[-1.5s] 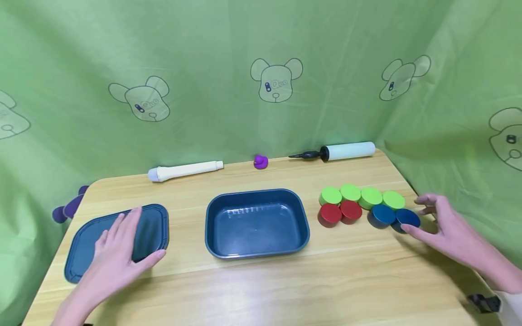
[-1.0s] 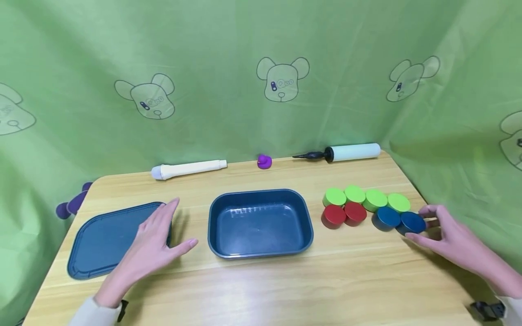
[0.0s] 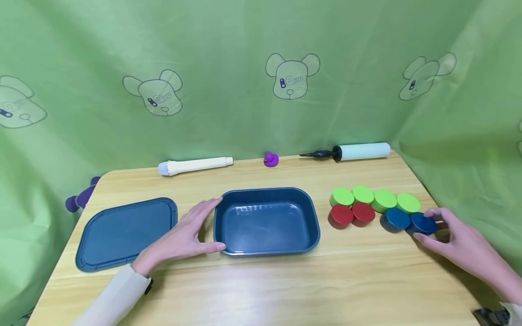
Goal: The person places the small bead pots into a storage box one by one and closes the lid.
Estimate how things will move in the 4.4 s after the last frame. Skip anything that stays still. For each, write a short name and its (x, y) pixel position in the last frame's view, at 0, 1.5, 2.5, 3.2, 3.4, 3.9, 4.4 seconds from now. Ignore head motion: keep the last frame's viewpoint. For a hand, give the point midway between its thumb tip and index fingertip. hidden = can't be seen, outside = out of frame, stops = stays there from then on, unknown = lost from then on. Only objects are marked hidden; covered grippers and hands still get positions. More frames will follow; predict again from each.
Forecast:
blue bead pot: (423, 225) (400, 198) (325, 187) (295, 191) (284, 194) (261, 200) (243, 208)
right hand: (429, 225) (410, 200) (336, 188) (306, 192) (296, 195) (274, 202) (257, 210)

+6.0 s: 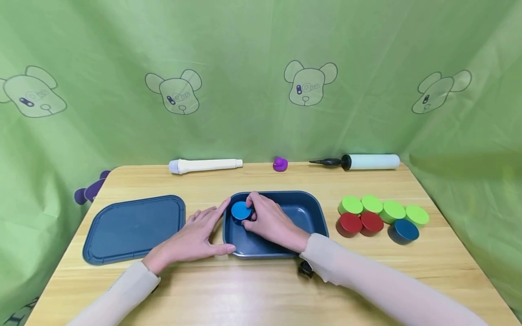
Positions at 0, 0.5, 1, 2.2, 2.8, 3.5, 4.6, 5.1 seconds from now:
right hand: (258, 215) (262, 211) (274, 202) (319, 184) (348, 181) (379, 195) (408, 218) (413, 223)

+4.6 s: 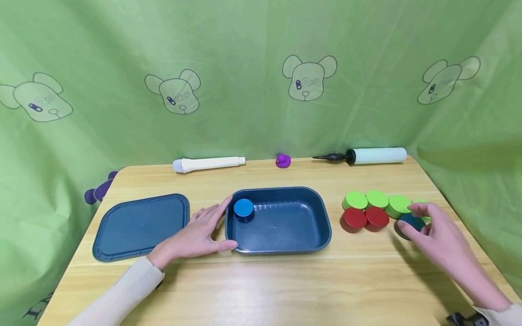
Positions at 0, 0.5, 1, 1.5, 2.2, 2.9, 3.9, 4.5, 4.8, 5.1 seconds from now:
blue bead pot: (409, 225) (411, 226) (412, 226) (413, 227) (413, 221) (399, 217) (364, 204) (345, 195) (333, 192) (323, 192)
right hand: (414, 214) (419, 219) (419, 220) (421, 222) (419, 218) (406, 214) (373, 202) (353, 194) (342, 190) (332, 191)

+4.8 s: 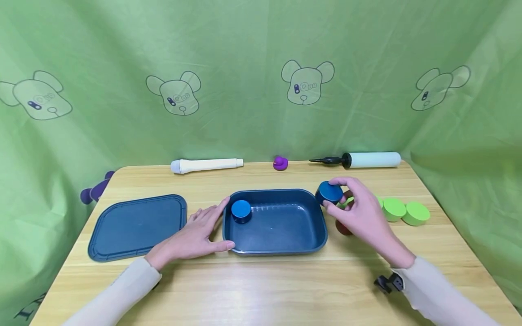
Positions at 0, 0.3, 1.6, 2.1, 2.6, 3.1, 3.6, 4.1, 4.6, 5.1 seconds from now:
blue bead pot: (329, 193) (320, 193) (275, 205) (264, 209) stops
right hand: (338, 192) (328, 192) (287, 205) (276, 209) (273, 211) (273, 211) (277, 208) (286, 205) (300, 200) (320, 197)

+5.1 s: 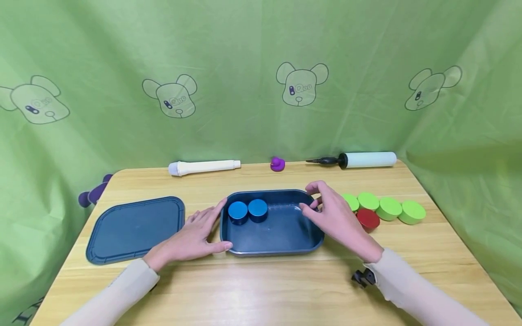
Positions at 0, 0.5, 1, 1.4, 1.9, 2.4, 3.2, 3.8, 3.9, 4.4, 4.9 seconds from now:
red bead pot: (368, 220) (368, 220) (368, 220) (368, 220) (368, 220) (368, 220) (369, 221) (372, 222) (374, 221) (372, 215) (358, 205)
right hand: (316, 197) (338, 197) (356, 199) (370, 204) (375, 212) (373, 217) (372, 219) (377, 219) (378, 218) (377, 211) (365, 202)

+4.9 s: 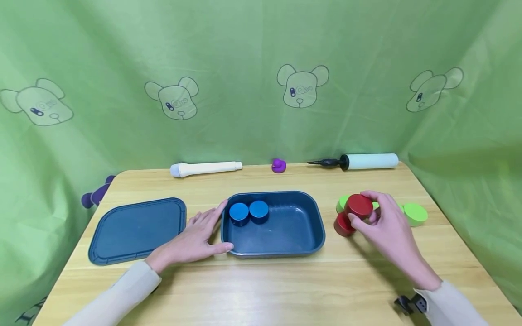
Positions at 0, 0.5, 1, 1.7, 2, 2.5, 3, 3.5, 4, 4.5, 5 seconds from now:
red bead pot: (359, 206) (347, 201) (330, 199) (307, 200) (299, 201) (287, 206) (281, 210) stops
right hand: (367, 204) (355, 200) (339, 198) (316, 199) (308, 200) (296, 205) (293, 209) (290, 214) (291, 212) (295, 209) (301, 206)

